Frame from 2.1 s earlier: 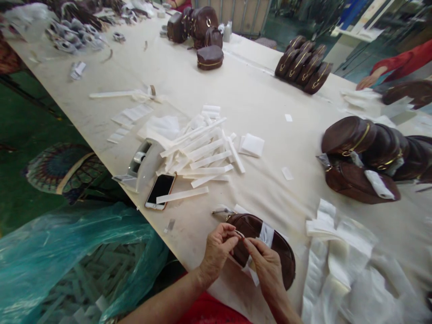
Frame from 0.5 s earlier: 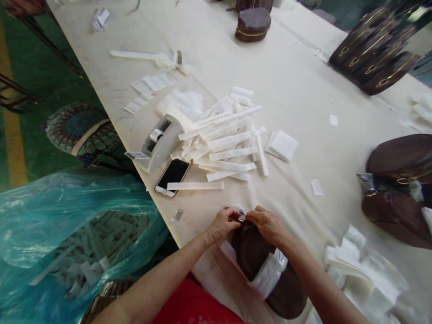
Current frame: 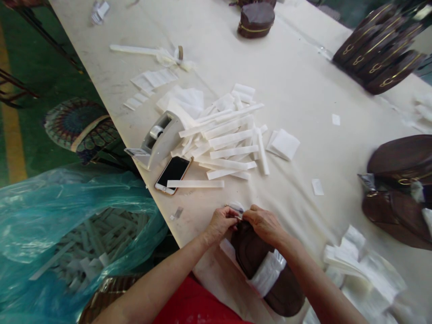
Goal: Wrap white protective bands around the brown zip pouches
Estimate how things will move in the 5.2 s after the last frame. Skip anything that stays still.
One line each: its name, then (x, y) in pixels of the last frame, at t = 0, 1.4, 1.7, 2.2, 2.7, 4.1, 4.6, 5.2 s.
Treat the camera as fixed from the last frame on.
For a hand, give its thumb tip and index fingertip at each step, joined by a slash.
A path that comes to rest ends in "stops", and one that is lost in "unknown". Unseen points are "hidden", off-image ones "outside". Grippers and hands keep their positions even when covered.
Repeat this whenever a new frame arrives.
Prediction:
left hand: (240, 221)/(237, 217) (235, 227)/(238, 220) (238, 223)/(237, 225) (222, 222)/(218, 227) (220, 222)/(218, 226) (231, 221)/(231, 223) (233, 221)/(233, 222) (230, 221)/(230, 223)
right hand: (247, 218)/(245, 225) (251, 217)/(247, 223) (247, 217)/(244, 224) (236, 219)/(234, 223) stops

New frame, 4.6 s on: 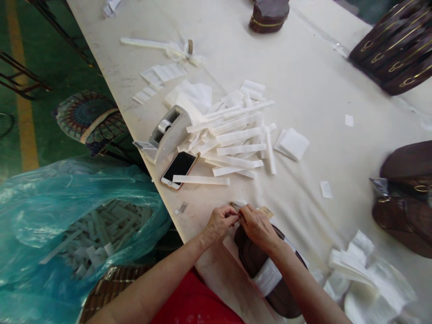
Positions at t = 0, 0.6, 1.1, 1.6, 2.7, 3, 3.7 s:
brown hang tag with string: (265, 212) (266, 212) (265, 214) (274, 215) (262, 215) (256, 219) (249, 217)
left hand: (239, 218)/(238, 219) (234, 219)/(235, 220) (235, 223)/(234, 224) (234, 219)/(231, 219) (237, 222)/(236, 221) (238, 212)/(236, 209) (245, 221)/(246, 208)
right hand: (243, 216)/(239, 219) (241, 218)/(237, 221) (241, 219)/(239, 222) (246, 218)/(245, 222) (264, 217)/(262, 218) (257, 220)/(255, 223) (245, 223)/(243, 212)

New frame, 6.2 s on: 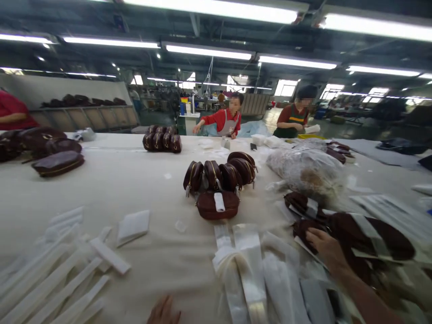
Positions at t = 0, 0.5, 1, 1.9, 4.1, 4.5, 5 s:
brown zip pouch: (217, 204) (218, 205) (184, 225) (155, 265) hidden outside outside
narrow white strip: (110, 256) (110, 256) (110, 256) (110, 256) (119, 235) outside outside
right hand: (292, 225)/(290, 226) (226, 194)/(229, 191) (200, 230)/(205, 228) (172, 282)/(173, 277) unknown

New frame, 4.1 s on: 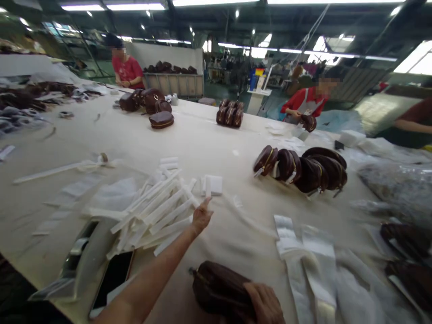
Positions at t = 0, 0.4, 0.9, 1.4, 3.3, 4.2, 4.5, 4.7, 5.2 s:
brown zip pouch: hidden (241, 303) (234, 300) (243, 305) (260, 308) (252, 308) (249, 306) (254, 307) (243, 306)
narrow white strip: (208, 188) (247, 300) (236, 292) (247, 296) (266, 300) (263, 302) (261, 303) (267, 305) (248, 307)
translucent white band: hidden hidden hidden hidden hidden (316, 246) (324, 257) (331, 266) (268, 306)
left hand: (210, 211)/(209, 200) (216, 292)/(234, 285) (220, 295)/(235, 283) (225, 307)/(241, 280) (245, 300)/(254, 285) (242, 301)/(244, 285) (241, 300)/(244, 284) (242, 300)/(246, 287) (242, 301)/(245, 288)

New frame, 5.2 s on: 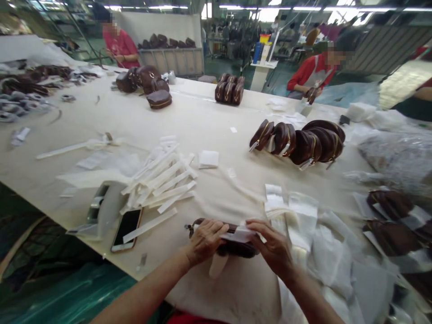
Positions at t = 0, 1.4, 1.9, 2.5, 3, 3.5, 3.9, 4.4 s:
narrow white strip: (228, 236) (240, 238) (230, 208) (234, 212) stops
translucent white band: (243, 234) (227, 232) (213, 218) (229, 223) (227, 220) (225, 227) (226, 230) (227, 232)
left hand: (226, 236)/(229, 228) (219, 237)/(228, 230) (219, 216)/(220, 215) (229, 215)/(224, 216) (227, 217)/(225, 214) (216, 219)/(218, 218) (225, 258)/(227, 250) (222, 259)/(228, 249)
right hand: (253, 234)/(248, 230) (232, 222)/(225, 222) (231, 260)/(227, 251) (249, 247)/(249, 246) (234, 220)/(225, 218) (231, 228)/(222, 226) (233, 236)/(224, 232) (236, 255)/(224, 245)

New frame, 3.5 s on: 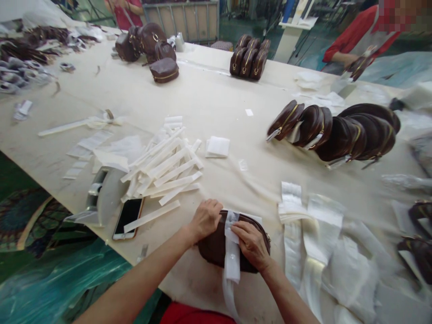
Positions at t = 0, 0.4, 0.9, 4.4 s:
translucent white band: (232, 230) (233, 235) (235, 239) (241, 231)
left hand: (222, 220)/(224, 218) (230, 268)/(232, 258) (226, 269)/(234, 258) (228, 251)/(238, 252)
right hand: (239, 233)/(229, 229) (240, 243)/(230, 238) (243, 266)/(230, 253) unknown

